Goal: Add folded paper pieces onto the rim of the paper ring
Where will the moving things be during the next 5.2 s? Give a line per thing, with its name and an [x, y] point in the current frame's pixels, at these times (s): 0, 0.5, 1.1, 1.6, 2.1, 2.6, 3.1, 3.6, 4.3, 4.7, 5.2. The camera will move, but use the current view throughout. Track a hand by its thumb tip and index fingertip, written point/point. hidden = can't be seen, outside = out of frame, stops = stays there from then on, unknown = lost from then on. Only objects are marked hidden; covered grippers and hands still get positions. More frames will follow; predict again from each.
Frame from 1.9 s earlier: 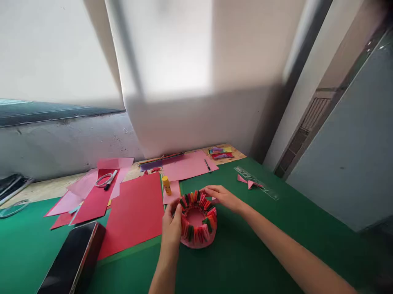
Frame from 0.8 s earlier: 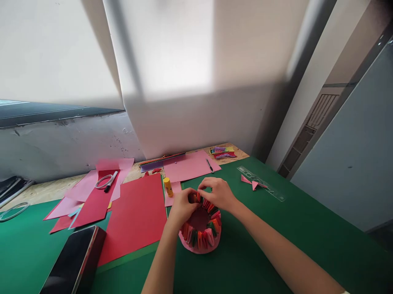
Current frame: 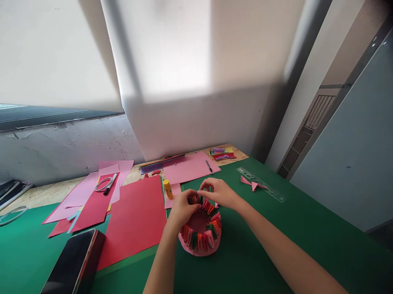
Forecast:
orange folded paper piece: hidden hidden hidden hidden hidden [221, 181] [231, 183] [235, 193] stops
left hand: [199, 205]/[200, 195] [198, 205]/[202, 197] [200, 207]/[202, 198] [199, 207]/[202, 199] [198, 208]/[202, 200] [200, 196]/[199, 194] [191, 193]/[199, 192] [177, 189]/[187, 191] [176, 189]/[180, 190] [187, 192]/[190, 193] [194, 200]/[196, 195]
right hand: [201, 190]/[203, 192] [200, 193]/[202, 196] [212, 177]/[211, 179] [205, 197]/[207, 200] [205, 191]/[206, 196] [225, 176]/[228, 181] [231, 181]/[229, 181] [230, 180]/[230, 183] [221, 186]/[225, 175] [203, 207]/[206, 204] [206, 211]/[204, 198]

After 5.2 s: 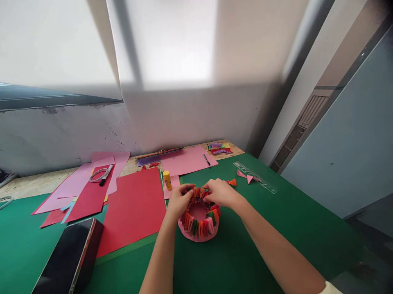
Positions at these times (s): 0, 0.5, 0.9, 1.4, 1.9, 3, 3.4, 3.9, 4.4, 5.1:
multicolored paper ring on pink base: [198, 215] [199, 216] [199, 215] [199, 214] [207, 211] [207, 214] [205, 214] [206, 214] [209, 216] [210, 216]
left hand: [194, 190]/[196, 186] [193, 190]/[196, 186] [192, 190]/[196, 186] [190, 190]/[196, 187] [194, 210]/[180, 202] [203, 191]/[209, 188] [201, 191]/[207, 189] [205, 191]/[212, 192] [200, 191]/[204, 187] [199, 194]/[208, 194]
right hand: [205, 200]/[203, 189] [209, 196]/[208, 191] [215, 197]/[210, 193] [218, 204]/[222, 191] [209, 180]/[200, 185] [210, 186]/[209, 189] [209, 191]/[208, 193] [215, 196]/[214, 198] [209, 191]/[205, 190] [212, 190]/[208, 193]

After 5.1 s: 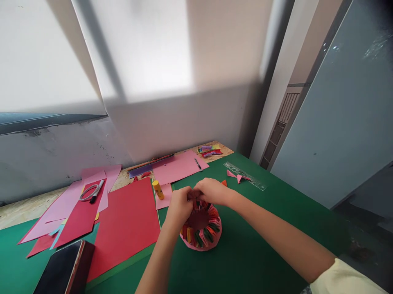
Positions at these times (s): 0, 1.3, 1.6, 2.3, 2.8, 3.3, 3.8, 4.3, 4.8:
multicolored paper ring on pink base: [201, 223] [198, 215] [193, 208] [197, 216] [197, 215] stops
left hand: [188, 201]/[196, 200] [173, 208]/[181, 198] [168, 192]/[185, 189] [194, 195]/[185, 184] [199, 196]/[186, 183] [210, 188]/[198, 176] [210, 190]/[199, 177] [211, 192]/[198, 180] [211, 193]/[199, 179]
right hand: [201, 196]/[197, 199] [215, 198]/[206, 193] [213, 204]/[206, 197] [191, 216]/[182, 186] [193, 213]/[184, 183] [212, 191]/[205, 163] [210, 194]/[203, 167] unknown

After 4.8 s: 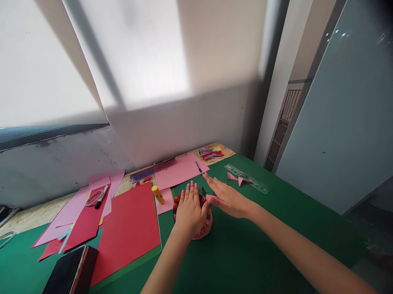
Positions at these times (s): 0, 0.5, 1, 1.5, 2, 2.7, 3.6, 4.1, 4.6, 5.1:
multicolored paper ring on pink base: [196, 219] [192, 214] [192, 209] [193, 209] [193, 209] [198, 224] stops
left hand: [209, 199]/[197, 184] [194, 231]/[167, 224] [176, 213]/[173, 201] [185, 190]/[186, 183] [184, 194]/[187, 187] [189, 209]/[194, 201] [189, 209]/[194, 202] stops
right hand: [206, 201]/[202, 174] [201, 222]/[199, 188] [201, 209]/[200, 187] [194, 188]/[191, 188] [194, 188]/[191, 189] [196, 196]/[195, 200] stops

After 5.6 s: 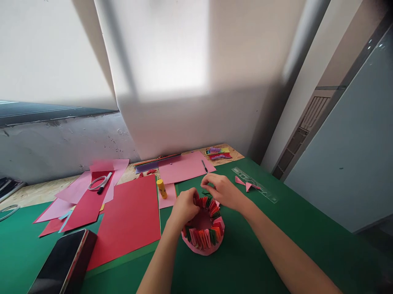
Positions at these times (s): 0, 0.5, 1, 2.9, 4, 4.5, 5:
right hand: [204, 188]/[202, 192] [203, 196]/[203, 196] [204, 197]/[203, 197] [196, 199]/[198, 201] [232, 186]/[226, 185] [225, 200]/[218, 198] [230, 186]/[221, 189]

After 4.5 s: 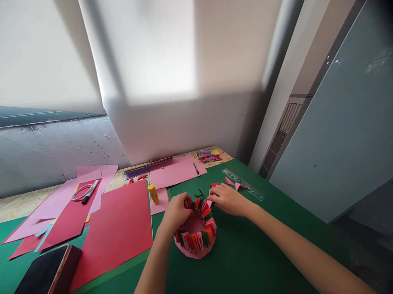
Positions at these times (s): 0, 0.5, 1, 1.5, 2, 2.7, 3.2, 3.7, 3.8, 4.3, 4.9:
pink folded paper piece: [212, 189] [216, 192] [197, 176] [200, 184] [198, 180] [197, 186] [205, 183] [197, 191] [197, 193] [196, 199] [196, 201]
right hand: [216, 202]/[210, 200] [221, 188]/[212, 191] [198, 181]/[196, 173] [200, 183]/[202, 180] [202, 182]/[201, 178] [200, 184]/[204, 186] [204, 180]/[207, 185] [196, 194]/[197, 191] [194, 195]/[198, 193] stops

